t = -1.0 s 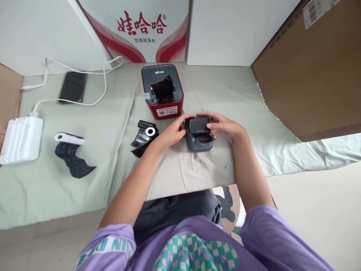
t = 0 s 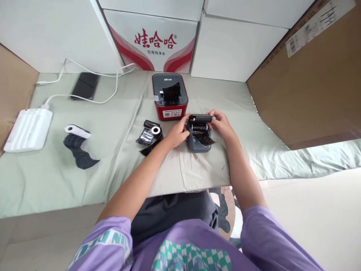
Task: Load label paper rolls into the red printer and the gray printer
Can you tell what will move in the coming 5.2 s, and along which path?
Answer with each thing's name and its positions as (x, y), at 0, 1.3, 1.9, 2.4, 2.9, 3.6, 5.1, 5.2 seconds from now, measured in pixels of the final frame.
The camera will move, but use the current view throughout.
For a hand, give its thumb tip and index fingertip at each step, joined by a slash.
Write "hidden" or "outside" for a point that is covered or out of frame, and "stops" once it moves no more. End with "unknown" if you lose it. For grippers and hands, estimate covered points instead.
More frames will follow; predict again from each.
slim white label roll with dark tail: (200, 129) (201, 126) (202, 122) (207, 112) (224, 107) (218, 107) (212, 116) (209, 118)
right hand: (205, 119)/(212, 119) (198, 128)/(198, 122) (203, 123)/(203, 123) (209, 115)/(206, 114) (224, 109)/(224, 109) (216, 110)/(219, 106) (208, 116)/(206, 106) (203, 119)/(203, 108)

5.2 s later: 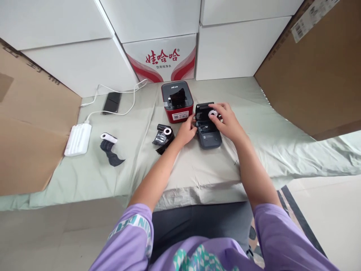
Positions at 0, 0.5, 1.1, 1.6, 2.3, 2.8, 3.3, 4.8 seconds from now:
slim white label roll with dark tail: (214, 115) (206, 124) (202, 123) (205, 121) (205, 121) (206, 122) (206, 127) hidden
left hand: (194, 129)/(197, 113) (195, 128)/(197, 113) (196, 127)/(198, 113) (195, 128)/(198, 114) (195, 128)/(198, 113) (195, 128)/(198, 113) (195, 128)/(198, 113) (204, 129)/(203, 118)
right hand: (209, 117)/(207, 108) (201, 129)/(200, 119) (197, 124)/(202, 119) (204, 122)/(204, 119) (207, 124)/(198, 118) (207, 125)/(202, 119) (210, 126)/(203, 125) (209, 129)/(205, 119)

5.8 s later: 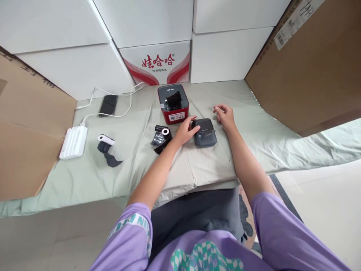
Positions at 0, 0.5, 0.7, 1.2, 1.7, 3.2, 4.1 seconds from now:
gray portable label printer: (204, 132) (204, 132) (205, 132) (209, 127) (211, 122) stops
left hand: (199, 126)/(197, 117) (202, 131)/(200, 117) (203, 150)/(203, 118) (207, 142)/(210, 117) (202, 146)/(201, 128) (160, 177)/(167, 168) (146, 195)/(145, 192)
right hand: (213, 106)/(214, 109) (214, 106)/(215, 109) (215, 105)/(215, 109) (221, 102)/(220, 106) (223, 101)/(221, 106) (219, 107)/(218, 110) (220, 107)/(220, 110)

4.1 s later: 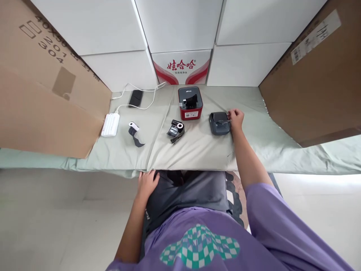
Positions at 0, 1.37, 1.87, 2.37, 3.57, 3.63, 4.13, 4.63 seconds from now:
black label roll with white core: (180, 127) (180, 127) (180, 127) (180, 127) (180, 127) (182, 127) (190, 95) (187, 97)
black label roll with white core: hidden hidden (189, 102) hidden (156, 123) stops
left hand: (157, 174)/(157, 172) (181, 105)/(179, 101) (181, 100)/(183, 98) unknown

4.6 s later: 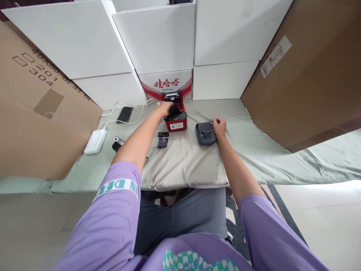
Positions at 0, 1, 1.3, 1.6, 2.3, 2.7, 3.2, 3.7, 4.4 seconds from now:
left hand: (175, 111)/(175, 112) (179, 107)/(182, 107) (180, 115)/(180, 113) (177, 108)/(179, 109) (178, 108)/(178, 108) (174, 108)/(177, 104) (172, 115)/(176, 106) (177, 131)/(182, 122) (195, 207)/(201, 203)

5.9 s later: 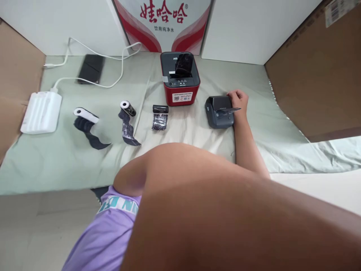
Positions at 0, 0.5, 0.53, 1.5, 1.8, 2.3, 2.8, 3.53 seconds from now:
right hand: (229, 92)/(227, 97) (230, 96)/(228, 97) (230, 96)/(228, 97) (228, 96)/(228, 100) (228, 95)/(227, 100) (232, 87)/(226, 100) stops

